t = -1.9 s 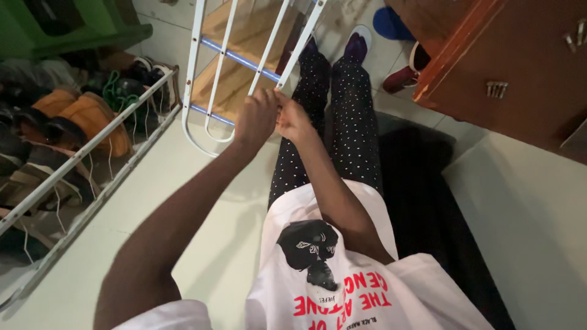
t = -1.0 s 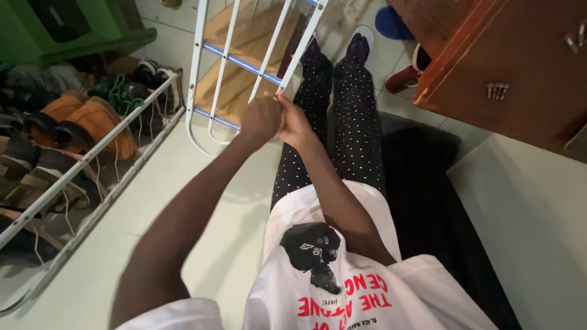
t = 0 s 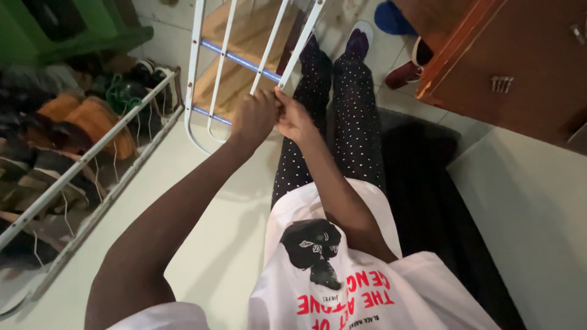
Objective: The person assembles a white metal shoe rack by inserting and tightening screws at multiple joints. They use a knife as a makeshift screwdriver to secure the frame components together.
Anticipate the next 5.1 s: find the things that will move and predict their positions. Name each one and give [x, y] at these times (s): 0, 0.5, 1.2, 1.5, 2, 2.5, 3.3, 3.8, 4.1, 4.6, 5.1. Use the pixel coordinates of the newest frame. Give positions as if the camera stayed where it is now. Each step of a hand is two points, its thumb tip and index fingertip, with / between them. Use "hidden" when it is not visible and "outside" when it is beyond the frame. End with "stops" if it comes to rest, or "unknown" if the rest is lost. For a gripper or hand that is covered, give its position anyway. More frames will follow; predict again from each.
left hand: [267, 107]/[263, 102] [274, 109]/[270, 112] [271, 106]/[265, 117] [272, 112]/[266, 113] [271, 111]/[267, 110] [272, 111]/[265, 114] [275, 105]/[267, 104] [272, 110]/[265, 107] [277, 101]/[262, 105] [277, 106]/[282, 111] [270, 102]/[266, 107]

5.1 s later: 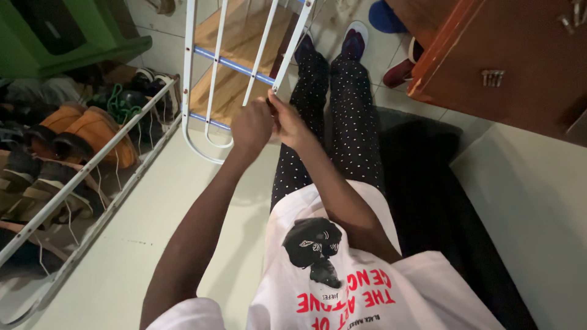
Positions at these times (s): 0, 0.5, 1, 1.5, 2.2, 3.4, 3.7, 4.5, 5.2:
small dark-handled screwdriver: hidden hidden hidden [266, 117] hidden hidden [271, 111] [291, 126] [313, 119]
left hand: [266, 108]/[262, 113] [269, 117]/[265, 116] [269, 119]/[264, 119] [257, 93]/[254, 112] [276, 124]/[274, 113] [272, 114]/[266, 119] [264, 100]/[259, 118] [276, 97]/[271, 93] [297, 122]/[292, 119]
right hand: [273, 92]/[268, 106] [268, 93]/[272, 104] [268, 91]/[268, 108] [267, 92]/[272, 106] [275, 87]/[273, 103] [277, 95]/[268, 105] [267, 96]/[272, 109] [287, 112]/[286, 123] [321, 121]/[317, 116]

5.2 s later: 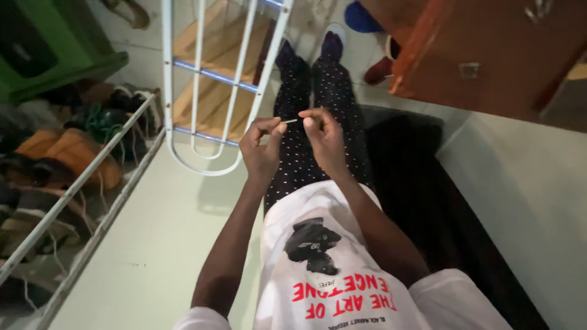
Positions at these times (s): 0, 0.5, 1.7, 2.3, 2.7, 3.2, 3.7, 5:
small dark-handled screwdriver: [299, 120] [413, 124] [554, 35] [384, 95] [316, 120] [291, 88] stops
left hand: [283, 125]/[277, 122] [397, 128]/[391, 119] [526, 14]/outside [396, 45]/[394, 32] [246, 121]/[234, 117] [250, 116]/[246, 113] [265, 79]/[262, 73] [265, 85]/[264, 79]
right hand: [307, 122]/[302, 117] [410, 126]/[416, 119] [547, 19]/[552, 14] [532, 108]/[513, 90] [318, 126]/[312, 126] [289, 87]/[286, 82] [286, 83]/[282, 89] [288, 92]/[298, 93]

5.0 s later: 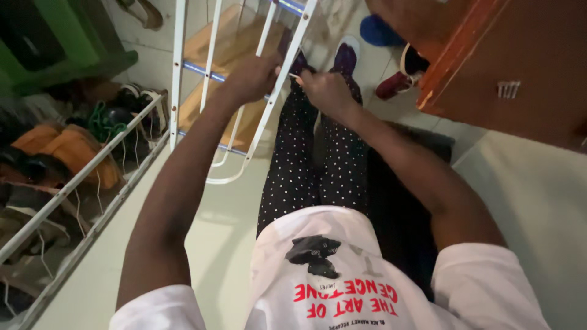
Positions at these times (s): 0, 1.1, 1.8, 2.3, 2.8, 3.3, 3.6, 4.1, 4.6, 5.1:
right hand: [300, 83]/[309, 85] [297, 80]/[305, 86] [295, 86]/[300, 84] [302, 76]/[301, 74] [301, 77]/[305, 75] [300, 82]/[307, 81] [301, 77]/[305, 82] [297, 80]/[298, 94] [297, 80]/[292, 102] [300, 83]/[300, 91]

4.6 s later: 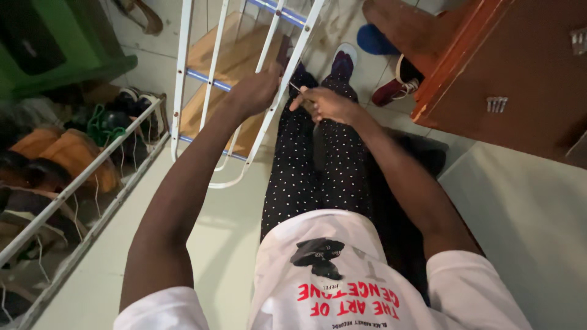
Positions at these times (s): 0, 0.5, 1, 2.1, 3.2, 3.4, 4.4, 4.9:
left hand: [278, 78]/[276, 70] [277, 83]/[276, 75] [279, 83]/[275, 75] [278, 83]/[275, 78] [280, 82]/[278, 78] [277, 86]/[275, 83] stops
right hand: [301, 86]/[296, 107] [303, 89]/[303, 96] [303, 89]/[306, 93] [298, 92]/[305, 96] [302, 89]/[294, 107] [301, 94]/[303, 112] [294, 91]/[303, 108] [292, 94]/[299, 96]

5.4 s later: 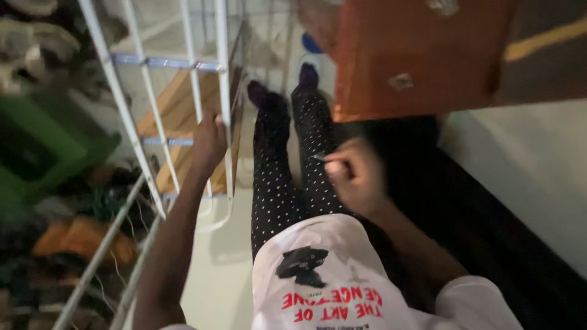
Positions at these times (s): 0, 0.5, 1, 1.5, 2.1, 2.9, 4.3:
small dark-handled screwdriver: [328, 159] [479, 29] [486, 55] stops
left hand: [220, 122]/[217, 115] [211, 113]/[210, 112] [210, 114]/[212, 119] [222, 118]/[218, 118] [232, 120]/[228, 125] [232, 120]/[231, 124] [238, 131]/[233, 125]
right hand: [335, 162]/[338, 159] [447, 34]/[463, 21] outside outside [329, 144]/[330, 151] [328, 145]/[329, 153] [327, 145]/[331, 158]

